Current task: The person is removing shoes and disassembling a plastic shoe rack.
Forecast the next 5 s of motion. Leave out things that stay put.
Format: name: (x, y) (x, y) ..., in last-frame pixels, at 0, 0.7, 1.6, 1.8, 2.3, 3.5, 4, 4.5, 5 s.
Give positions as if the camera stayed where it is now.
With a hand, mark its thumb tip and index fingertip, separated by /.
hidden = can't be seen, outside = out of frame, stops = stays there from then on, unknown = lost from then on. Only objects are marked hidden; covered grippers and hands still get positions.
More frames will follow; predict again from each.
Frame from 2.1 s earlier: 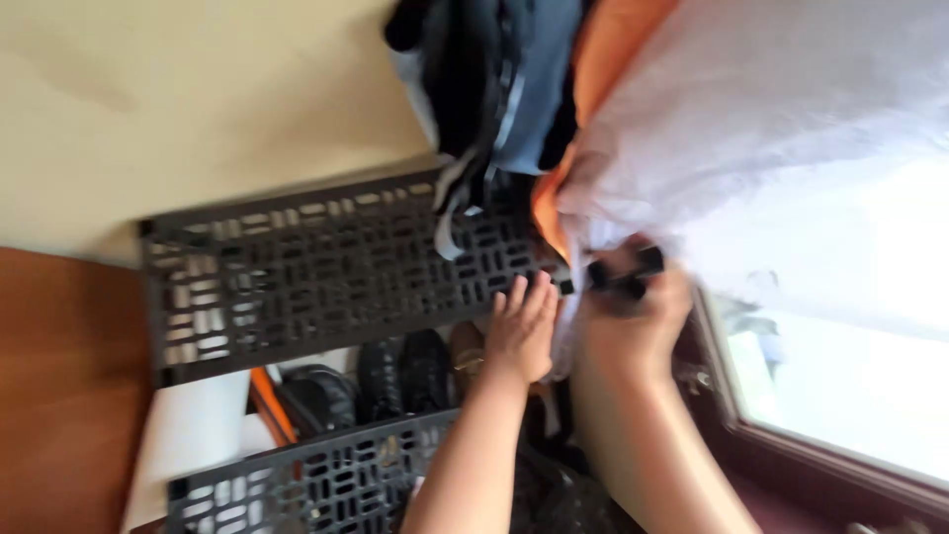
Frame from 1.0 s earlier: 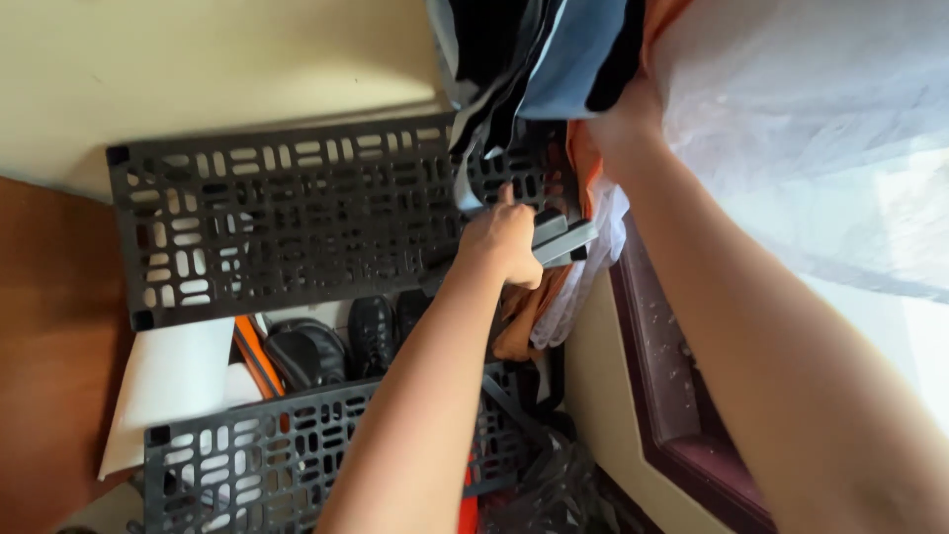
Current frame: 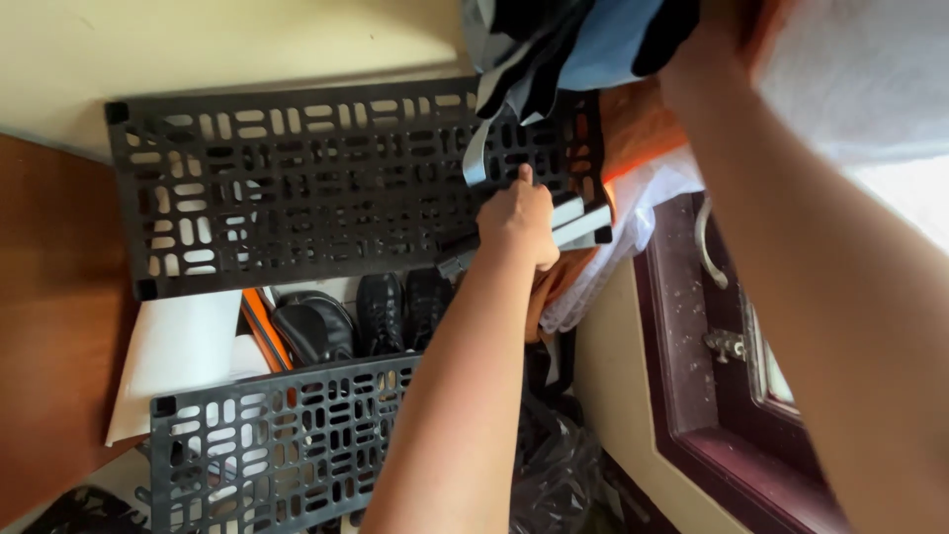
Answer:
bundle of black plastic rack posts: (546, 228) (529, 236) (255, 366) (238, 345) (234, 329) (238, 397) (324, 301) (321, 292) (322, 303)
black perforated shelf panel: (360, 181) (360, 181) (360, 181) (360, 181) (360, 181) (360, 181) (394, 179) (376, 171) (392, 177)
single black plastic rack post: hidden (593, 144) (244, 309) hidden hidden hidden hidden hidden hidden
left hand: (524, 259)/(526, 223) (516, 283)/(521, 233) (256, 391)/(249, 358) (250, 370)/(239, 307) (241, 353)/(220, 285) (276, 390)/(267, 370) (345, 282)/(324, 268) (338, 273)/(322, 261) (338, 284)/(322, 267)
right hand: (606, 101)/(606, 76) (636, 92)/(649, 56) (278, 278)/(202, 227) (292, 270)/(189, 241) (262, 285)/(185, 274) (318, 231)/(290, 212) (577, 163)/(583, 153) (585, 168)/(580, 162) (588, 163)/(593, 160)

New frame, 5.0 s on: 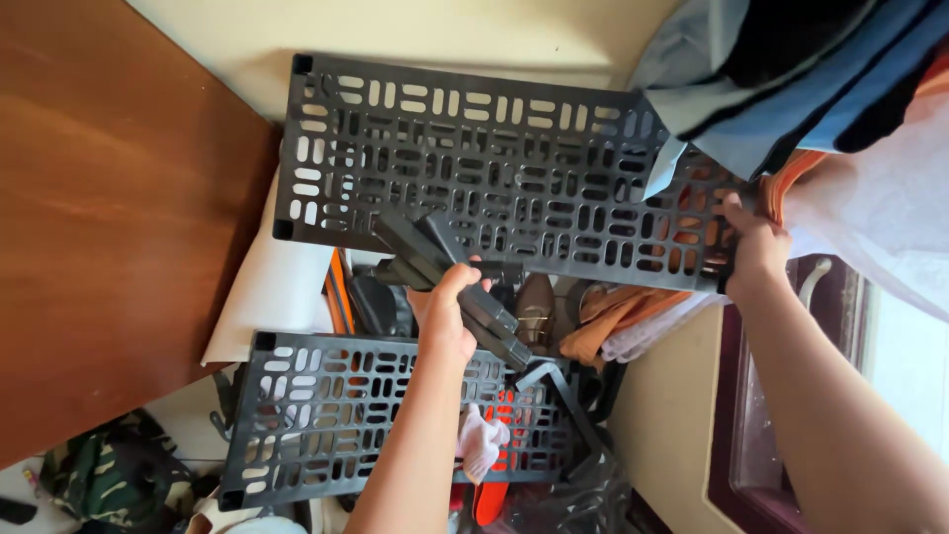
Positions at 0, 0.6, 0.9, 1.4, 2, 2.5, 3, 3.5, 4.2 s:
black perforated shelf panel: (512, 174) (526, 165) (532, 166) (528, 159) (520, 155) (511, 165) (496, 162) stops
left hand: (472, 270)/(453, 250) (490, 285)/(480, 265) (493, 284)/(485, 266) (481, 281)/(471, 262) (484, 280)/(477, 260) (479, 270)/(472, 258) (473, 270)/(463, 262) (471, 267)/(459, 260) (471, 266)/(458, 256)
right hand: (726, 202)/(727, 200) (757, 188)/(759, 187) (752, 187)/(747, 192) (766, 186)/(748, 186) (750, 184)/(739, 194) (736, 196)/(720, 192) (729, 194)/(728, 174) (715, 181)/(712, 150) (709, 187)/(707, 157)

